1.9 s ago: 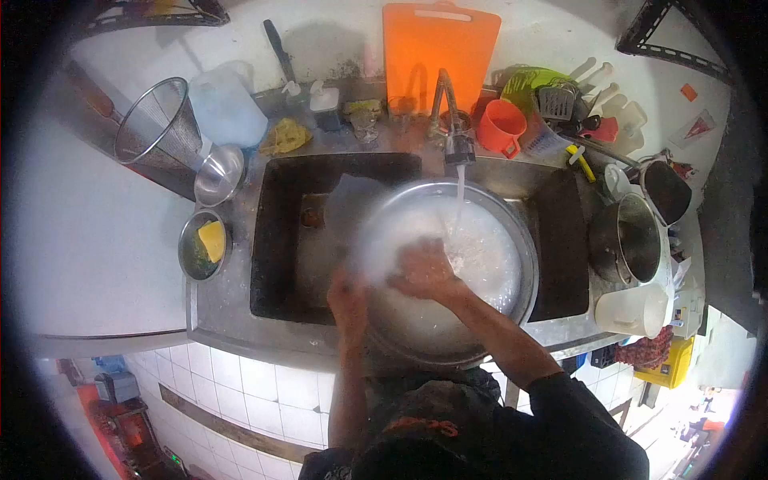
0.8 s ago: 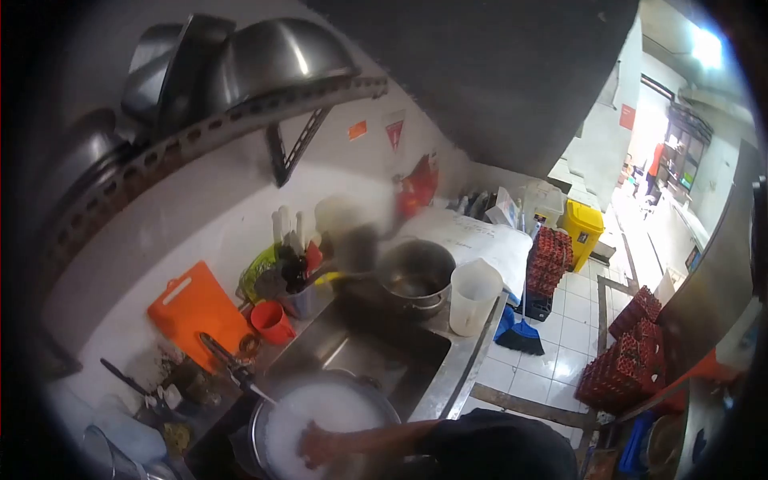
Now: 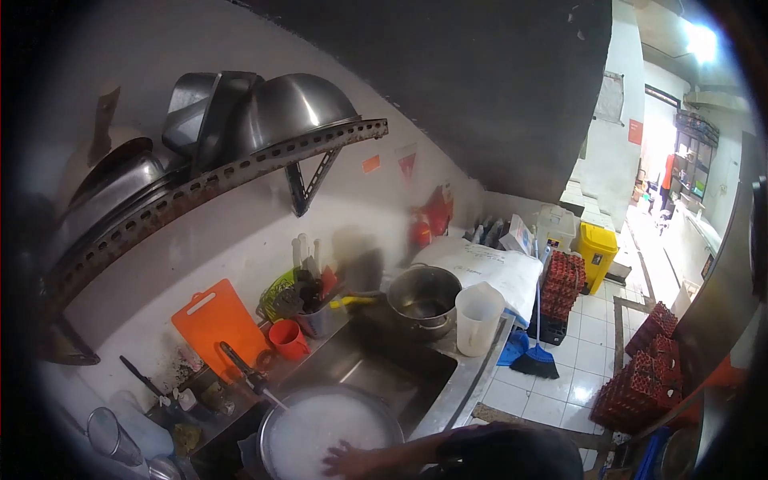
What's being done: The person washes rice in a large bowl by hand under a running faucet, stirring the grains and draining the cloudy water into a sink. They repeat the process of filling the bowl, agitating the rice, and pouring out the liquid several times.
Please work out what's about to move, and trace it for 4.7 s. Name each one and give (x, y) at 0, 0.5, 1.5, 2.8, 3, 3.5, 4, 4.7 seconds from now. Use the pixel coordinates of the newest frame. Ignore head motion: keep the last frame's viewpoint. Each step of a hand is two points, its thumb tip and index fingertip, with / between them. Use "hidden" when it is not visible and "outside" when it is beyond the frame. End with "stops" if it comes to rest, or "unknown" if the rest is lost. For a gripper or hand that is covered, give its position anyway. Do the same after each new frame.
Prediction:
left hand: (291, 456)/(280, 454) (288, 467)/(276, 464) (278, 478)/(273, 475) (285, 454)/(277, 449) (285, 453)/(278, 448) (284, 456)/(277, 453) (280, 460)/(274, 457) outside/(273, 477)
right hand: (346, 479)/(324, 466) (341, 470)/(331, 453) (353, 455)/(353, 452) outside/(344, 479) outside/(344, 479) (329, 477)/(323, 470) (300, 465)/(306, 457) (307, 433)/(307, 424)

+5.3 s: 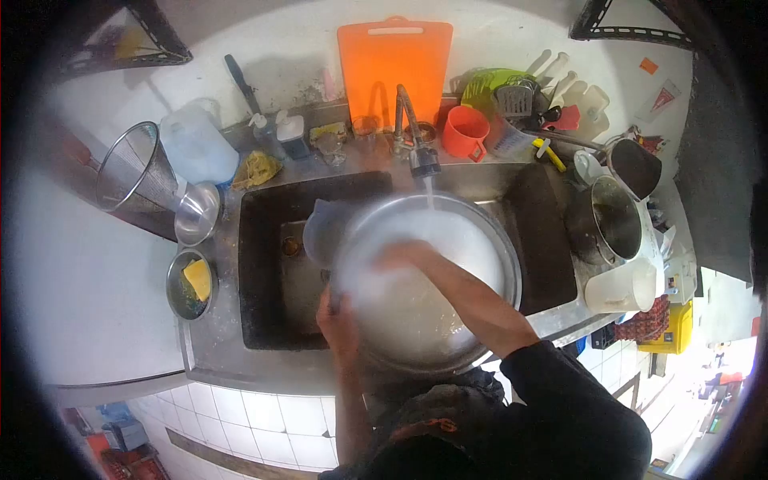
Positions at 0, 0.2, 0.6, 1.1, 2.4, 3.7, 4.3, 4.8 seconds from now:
flexible chrome faucet spout: (412, 120) (412, 120) (412, 120) (412, 120) (412, 120) (371, 103) stops
left hand: (346, 289)/(341, 280) (347, 289)/(341, 279) (346, 292)/(341, 280) (347, 290)/(343, 277) (346, 289)/(342, 280) (347, 290)/(341, 278) (352, 296)/(344, 286) (364, 311)/(357, 296)
right hand: (372, 267)/(383, 255) (396, 316)/(391, 293) (429, 314)/(425, 284) (427, 298)/(425, 277) (435, 166)/(444, 154) (511, 247)/(524, 226) (515, 286)/(512, 276) (521, 284)/(514, 276)

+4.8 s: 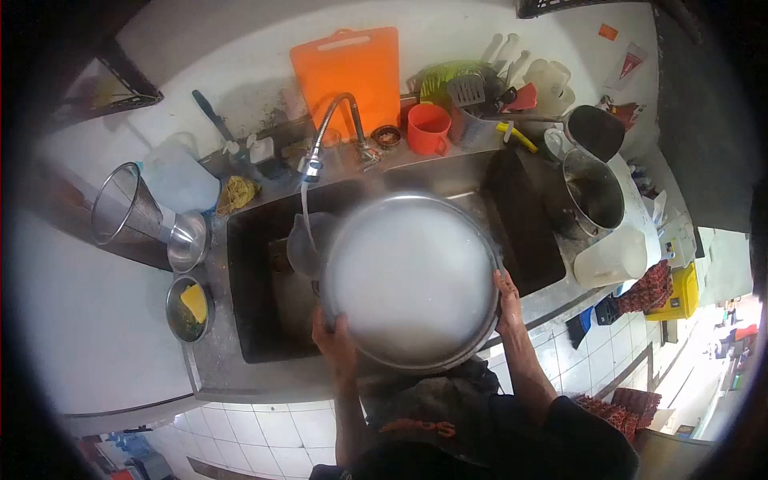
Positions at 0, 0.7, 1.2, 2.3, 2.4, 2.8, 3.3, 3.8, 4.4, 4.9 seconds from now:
large steel bowl of rice: (410, 281) (416, 280) (419, 279) (423, 276) (423, 276) stops
left hand: (343, 312)/(335, 299) (350, 316)/(336, 296) (355, 316)/(340, 294) (363, 312)/(342, 289) (362, 312)/(341, 290) (369, 309)/(352, 286) (371, 309)/(352, 283) (372, 306)/(352, 281) stops

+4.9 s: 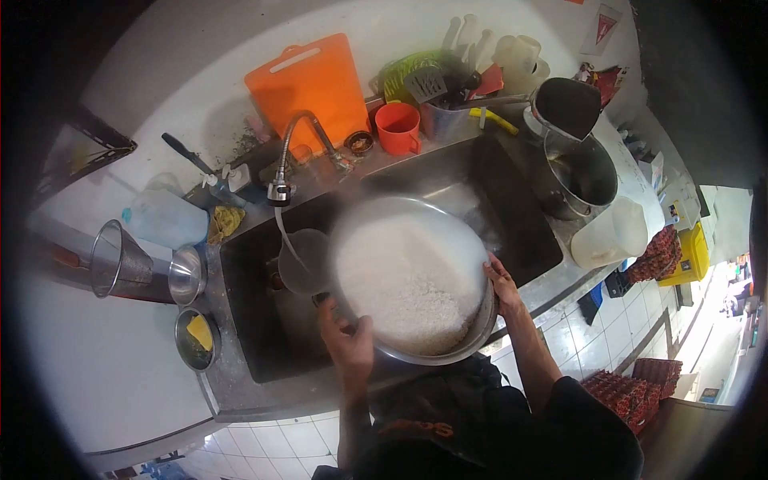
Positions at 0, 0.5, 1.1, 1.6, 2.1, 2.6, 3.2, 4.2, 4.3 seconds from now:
left hand: (356, 318)/(329, 296) (359, 316)/(333, 292) (361, 314)/(335, 290) (361, 312)/(334, 289) (365, 309)/(340, 287) (369, 309)/(341, 284) (367, 308)/(341, 285) (374, 305)/(345, 279) (372, 306)/(348, 281)

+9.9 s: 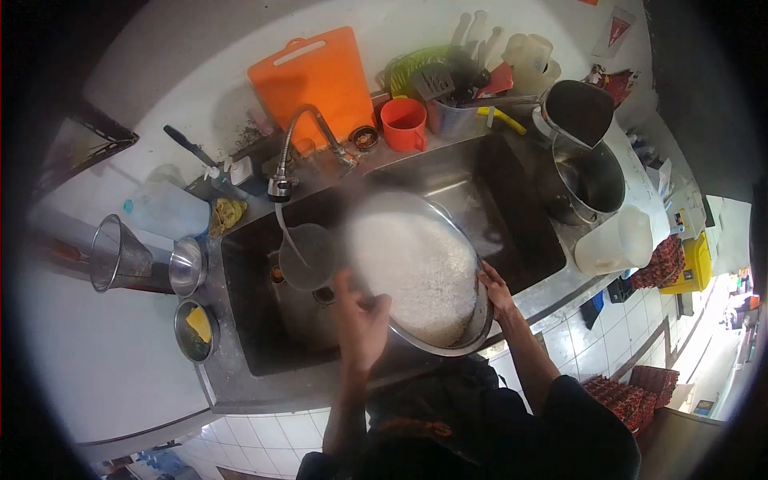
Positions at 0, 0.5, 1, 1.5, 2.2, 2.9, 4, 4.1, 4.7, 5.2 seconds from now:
large steel bowl of rice: (415, 271) (415, 271) (408, 275) (386, 297) (382, 303) (378, 315) (368, 327) (368, 327) (371, 325) (369, 319)
flexible chrome faucet spout: (292, 125) (292, 125) (292, 125) (292, 125) (292, 125) (308, 144) (307, 157) stops
left hand: (381, 294)/(353, 266) (383, 293)/(353, 263) (352, 305)/(329, 280) (316, 324)/(306, 314) (320, 356)/(322, 357) (342, 368)/(320, 371) (345, 362)/(315, 356) (345, 361)/(315, 356) (342, 356)/(311, 354) (348, 348)/(320, 344)
right hand: (480, 268)/(477, 259) (480, 268)/(478, 259) (483, 269)/(485, 257) (474, 306)/(484, 283) (413, 217)/(419, 206) (286, 174)/(287, 176) (366, 334)/(367, 313) (380, 301)/(382, 287) (342, 317)/(345, 288) (392, 318)/(356, 300)

